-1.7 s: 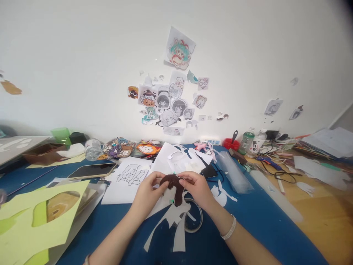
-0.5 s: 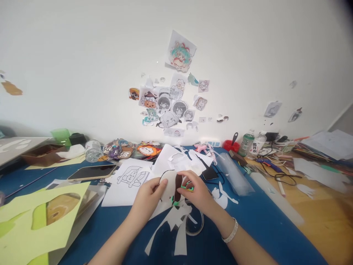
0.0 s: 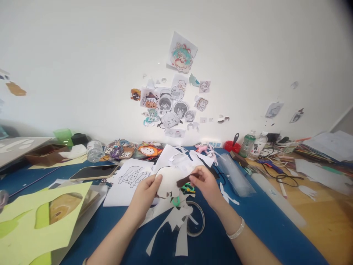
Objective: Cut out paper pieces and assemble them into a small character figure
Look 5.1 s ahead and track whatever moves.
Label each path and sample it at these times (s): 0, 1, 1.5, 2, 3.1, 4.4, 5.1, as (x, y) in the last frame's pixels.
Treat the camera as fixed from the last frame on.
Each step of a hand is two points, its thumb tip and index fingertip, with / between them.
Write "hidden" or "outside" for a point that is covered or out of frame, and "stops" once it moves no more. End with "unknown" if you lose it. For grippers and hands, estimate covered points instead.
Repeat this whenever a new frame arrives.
white paper head cutout: (169, 182) (176, 189) (178, 189) hidden hidden (172, 196) (176, 202)
brown paper ponytail strip: (184, 181) (186, 203) (184, 203) (189, 194) (184, 201) (192, 222) (194, 224)
brown paper bangs cutout: hidden (159, 179) (158, 182) (156, 185) (154, 186) (160, 187) (161, 194)
black paper head cutout: hidden hidden (177, 195) (175, 185) (172, 188) (181, 198) (184, 201)
left hand: (164, 174)/(163, 188) (164, 179)/(162, 173) (171, 187)/(178, 187) (170, 180)/(169, 185) (164, 178)/(164, 185) (171, 182)/(169, 187) (176, 184)/(176, 197)
right hand: (191, 176)/(195, 176) (185, 187)/(184, 186) (182, 185)/(182, 186) (188, 178)/(186, 174) (183, 183)/(187, 185) (181, 201)/(186, 198) (182, 206)/(187, 201)

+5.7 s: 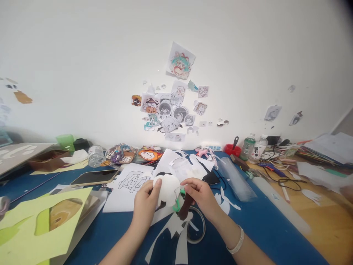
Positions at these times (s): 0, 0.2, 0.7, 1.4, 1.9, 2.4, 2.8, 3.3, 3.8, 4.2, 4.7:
white paper head cutout: (168, 189) (169, 192) (174, 190) (177, 183) (177, 183) (179, 180) stops
brown paper ponytail strip: (186, 206) (183, 211) (188, 199) (188, 195) (187, 198) (187, 195) (188, 194) (186, 197) (185, 197) (187, 197) (193, 203)
brown paper bangs cutout: (162, 205) hidden hidden hidden hidden (170, 197) (166, 193) stops
black paper head cutout: (162, 174) (170, 177) (169, 177) (171, 195) (169, 195) hidden hidden hidden hidden hidden (169, 175)
left hand: (161, 180)/(157, 196) (162, 179)/(155, 196) (164, 179)/(172, 182) (170, 182)/(179, 181) (170, 182)/(178, 183) (170, 186)/(171, 193) (171, 191)/(169, 188) (169, 189)/(163, 182) stops
right hand: (183, 186)/(181, 188) (179, 189)/(181, 193) (186, 183)/(188, 188) (188, 179)/(191, 185) (186, 181)/(186, 188) (188, 179)/(188, 185) (189, 178)/(189, 183) (186, 181)/(188, 187) (187, 181)/(185, 173) (189, 178)/(186, 175) (190, 180)/(190, 182)

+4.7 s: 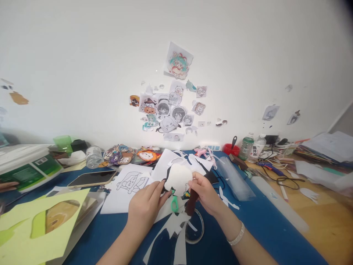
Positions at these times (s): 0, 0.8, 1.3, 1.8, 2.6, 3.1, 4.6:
white paper head cutout: (179, 179) (176, 182) (178, 180) (179, 179) (177, 189) (175, 192) (175, 182)
brown paper ponytail strip: (191, 203) (187, 206) (190, 201) (191, 202) (196, 214) (193, 212) (188, 204)
brown paper bangs cutout: (164, 191) (165, 199) (167, 197) (173, 198) hidden hidden hidden
left hand: (168, 190)/(164, 183) (165, 185)/(166, 192) (165, 183)/(168, 198) (169, 186)/(172, 202) (166, 185)/(166, 197) (165, 185)/(166, 193) (168, 189)/(171, 181)
right hand: (188, 181)/(188, 183) (182, 187)/(179, 189) (187, 182)/(182, 180) (187, 181)/(184, 179) (187, 194)/(181, 190) (184, 190)/(178, 184) (187, 182)/(187, 178)

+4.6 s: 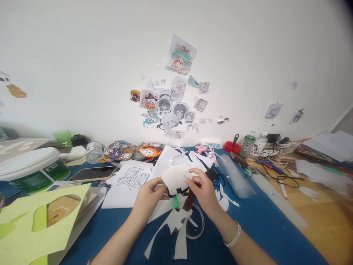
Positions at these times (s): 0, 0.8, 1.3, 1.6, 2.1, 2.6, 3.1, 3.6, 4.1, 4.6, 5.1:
white paper head cutout: (176, 179) (178, 181) (178, 181) (178, 181) (176, 185) (176, 187) (176, 188) (177, 188) (179, 182) (175, 185) (174, 185)
brown paper ponytail strip: (189, 200) (192, 197) (192, 198) (192, 198) (191, 201) (192, 201) (191, 203) (190, 201) (194, 199) (194, 198) (191, 191)
black paper head cutout: hidden (167, 176) hidden hidden hidden (175, 172) (170, 176) (168, 179) (167, 182) hidden hidden
left hand: (169, 186)/(173, 178) (170, 184)/(171, 179) (170, 182)/(173, 180) (169, 177)/(172, 183) (166, 176)/(170, 186) (167, 177)/(168, 191) (166, 178)/(166, 193) (171, 183)/(171, 191) (167, 178)/(169, 181) (171, 182)/(168, 193) (169, 180)/(163, 193)
right hand: (188, 179)/(188, 175) (189, 176)/(192, 180) (188, 176)/(188, 178) (188, 176)/(188, 178) (187, 177)/(188, 179) (186, 178)/(187, 180) (186, 180)/(187, 183) (187, 179)/(187, 179) (189, 177)/(188, 180) (188, 177)/(187, 178) (192, 173)/(191, 175)

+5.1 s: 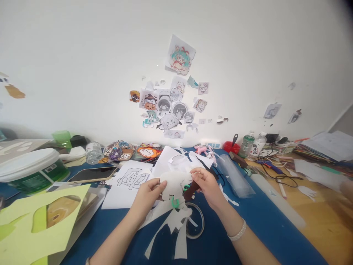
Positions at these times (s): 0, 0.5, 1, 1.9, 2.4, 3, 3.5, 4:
white paper head cutout: (173, 185) (173, 186) (175, 192) (184, 205) (186, 205) (187, 198) (187, 198) (181, 189)
brown paper ponytail strip: (191, 191) (182, 185) (179, 196) (179, 199) (180, 200) (175, 197) (175, 196) (169, 190)
left hand: (169, 180)/(162, 193) (170, 181)/(165, 193) (175, 184)/(176, 196) (180, 189)/(180, 200) (181, 190)/(181, 200) (181, 190)/(182, 192) (180, 190)/(183, 189) (174, 184)/(176, 187)
right hand: (192, 173)/(190, 175) (186, 183)/(186, 175) (182, 184)/(183, 184) (181, 187)/(182, 187) (183, 187)/(181, 185) (192, 175)/(189, 176) (187, 182)/(181, 190) (194, 172)/(194, 174)

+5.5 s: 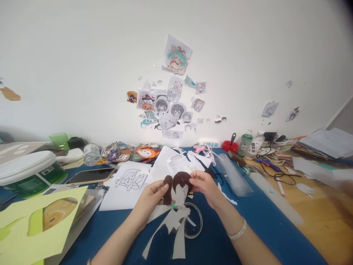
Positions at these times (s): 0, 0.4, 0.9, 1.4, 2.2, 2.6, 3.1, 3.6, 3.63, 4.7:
white paper head cutout: (179, 194) (178, 193) (176, 193) (175, 191) (175, 193) (175, 194) (175, 192) (160, 180) (160, 180) (162, 182)
brown paper ponytail strip: (168, 190) (168, 190) (165, 190) (164, 188) (164, 191) (163, 192) (163, 190) (149, 181) (149, 182) (152, 184)
brown paper bangs cutout: (183, 180) (179, 181) (177, 181) (176, 178) (176, 180) (175, 181) (175, 179) (159, 168) (159, 169) (162, 171)
left hand: (173, 184)/(177, 184) (173, 184)/(175, 186) (173, 184)/(173, 187) (170, 183)/(170, 184) (170, 184)/(171, 185) (169, 181)/(170, 187) (171, 182)/(170, 184) (156, 173)/(153, 178) (156, 173)/(153, 178) (158, 175)/(155, 181)
right hand: (188, 179)/(190, 182) (185, 180)/(189, 183) (184, 180)/(187, 182) (180, 190)/(180, 177) (182, 181)/(179, 181) (181, 184)/(178, 183) (179, 191)/(176, 178) (180, 198)/(176, 197) (178, 205)/(174, 205) (164, 253)/(165, 255)

